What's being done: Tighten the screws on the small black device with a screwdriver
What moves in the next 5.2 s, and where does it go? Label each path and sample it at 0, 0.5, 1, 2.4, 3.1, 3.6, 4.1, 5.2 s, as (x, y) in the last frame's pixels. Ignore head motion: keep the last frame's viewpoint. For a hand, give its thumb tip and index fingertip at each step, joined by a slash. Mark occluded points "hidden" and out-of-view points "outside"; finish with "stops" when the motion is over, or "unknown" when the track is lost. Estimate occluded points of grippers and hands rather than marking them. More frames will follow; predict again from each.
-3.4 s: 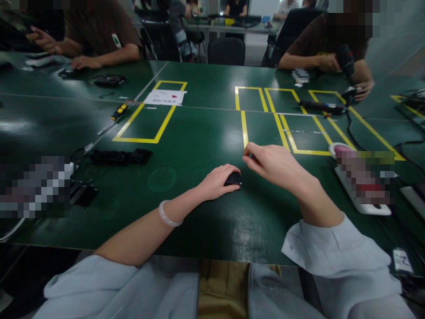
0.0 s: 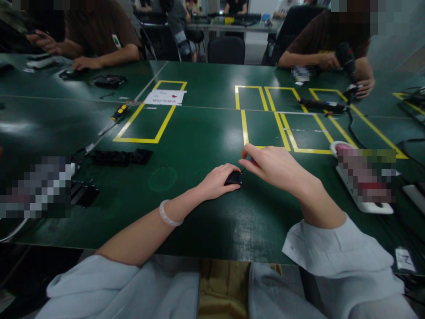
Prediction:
small screwdriver with red and black handle: (249, 161) (249, 160) (250, 159) (254, 162) (255, 164) stops
right hand: (243, 161)/(245, 158) (245, 158)/(247, 157) (246, 156)/(247, 150) (250, 156)/(251, 156) (255, 157)/(251, 156) (256, 158)/(253, 155) (257, 159)/(254, 155) (259, 160)/(254, 155)

